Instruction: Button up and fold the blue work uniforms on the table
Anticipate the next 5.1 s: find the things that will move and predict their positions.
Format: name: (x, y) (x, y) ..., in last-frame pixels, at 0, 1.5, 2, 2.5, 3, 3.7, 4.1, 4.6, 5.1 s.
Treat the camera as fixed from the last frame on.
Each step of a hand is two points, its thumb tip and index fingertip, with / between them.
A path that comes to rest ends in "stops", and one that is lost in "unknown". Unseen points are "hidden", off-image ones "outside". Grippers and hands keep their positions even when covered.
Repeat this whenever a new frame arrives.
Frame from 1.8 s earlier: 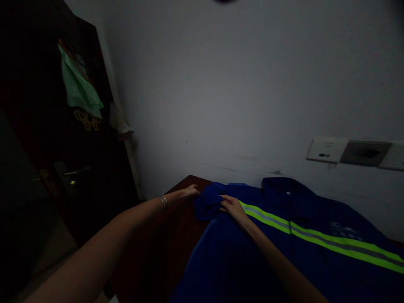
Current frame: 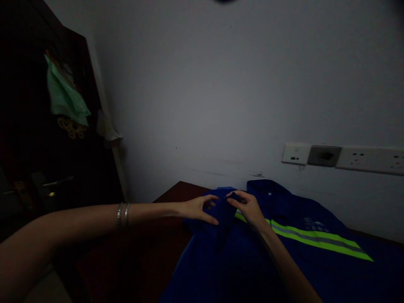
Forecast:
blue work jacket with reflective stripe: (273, 251) (276, 255) stops
left hand: (217, 226)/(221, 201) (229, 211)/(224, 211) (225, 199)/(223, 202) (225, 193)/(223, 197) (226, 188)/(223, 194) (221, 201)/(222, 200) (220, 201)/(216, 203) (224, 203)/(225, 204) (220, 197)/(225, 198)
right hand: (227, 200)/(226, 197) (229, 197)/(228, 193) (231, 197)/(234, 186) (226, 205)/(229, 200) (237, 202)/(233, 199) (237, 203)/(231, 200) (236, 204)/(231, 200) (236, 203)/(230, 201) (242, 202)/(235, 187)

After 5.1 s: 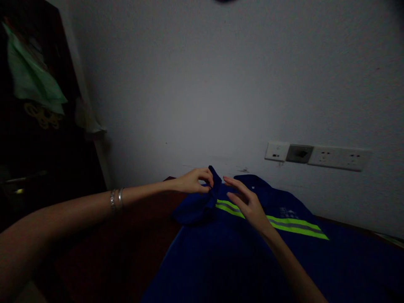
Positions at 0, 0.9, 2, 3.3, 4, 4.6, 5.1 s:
left hand: (208, 191)/(213, 191) (205, 196)/(205, 198) (207, 190)/(211, 192) (215, 194)/(215, 194) (212, 196)/(217, 190) (197, 180)/(197, 182) (192, 192)/(203, 181)
right hand: (228, 194)/(222, 181) (212, 214)/(205, 208) (214, 198)/(208, 200) (233, 195)/(228, 191) (218, 188)/(215, 190) (220, 198)/(220, 189) (223, 192)/(222, 184)

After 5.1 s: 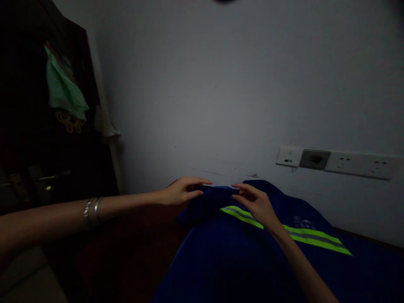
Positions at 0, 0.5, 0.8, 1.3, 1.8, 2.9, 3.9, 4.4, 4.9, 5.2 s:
left hand: (203, 194)/(213, 185) (205, 199)/(209, 189) (212, 200)/(215, 195) (214, 207)/(216, 203) (214, 195)/(213, 197) (211, 187)/(211, 191) (216, 199)/(218, 203) (214, 194)/(216, 197) (213, 194)/(215, 197) (211, 195)/(212, 197)
right hand: (233, 196)/(231, 188) (221, 205)/(222, 185) (219, 207)/(219, 204) (221, 206)/(221, 201) (222, 203)/(221, 200) (224, 205)/(222, 206) (231, 202)/(227, 206) (224, 202)/(221, 201) (223, 203)/(221, 204) (225, 200)/(223, 202)

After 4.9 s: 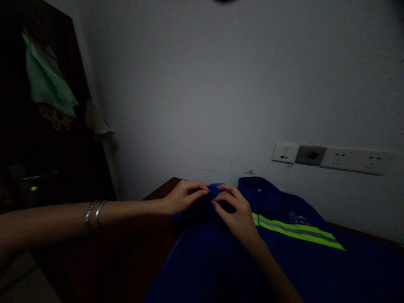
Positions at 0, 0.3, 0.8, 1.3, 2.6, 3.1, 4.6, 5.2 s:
left hand: (206, 192)/(209, 195) (204, 193)/(206, 196) (207, 210)/(211, 196) (199, 188)/(202, 189) (194, 172)/(196, 174) (190, 176)/(190, 180) (200, 214)/(192, 213) (205, 240)/(194, 229)
right hand: (216, 202)/(214, 203) (219, 199)/(217, 201) (218, 199)/(216, 201) (223, 212)/(222, 191) (227, 177)/(224, 184) (222, 180)/(219, 183) (226, 188)/(221, 187) (222, 187)/(215, 189)

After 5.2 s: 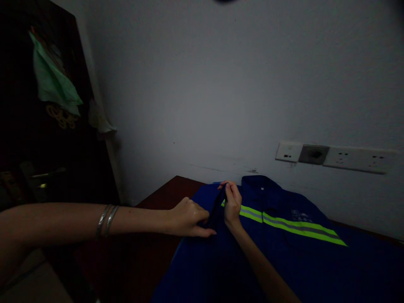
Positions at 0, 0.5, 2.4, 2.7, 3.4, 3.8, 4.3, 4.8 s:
left hand: (213, 235)/(202, 225) (214, 225)/(201, 230) unknown
right hand: (229, 184)/(222, 186) (226, 183)/(220, 186) (248, 275)/(236, 259) (190, 284)/(187, 254) outside/(237, 282) outside unknown

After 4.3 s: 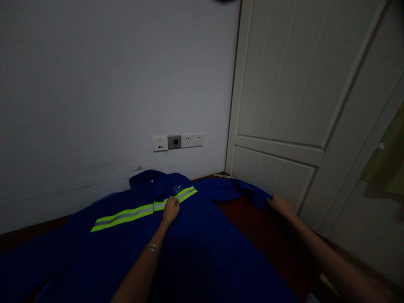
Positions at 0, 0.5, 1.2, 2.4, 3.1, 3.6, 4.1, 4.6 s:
left hand: (176, 201)/(179, 204) (176, 202)/(179, 205) (176, 202)/(179, 205) (183, 176)/(182, 175) (182, 178)/(181, 178) stops

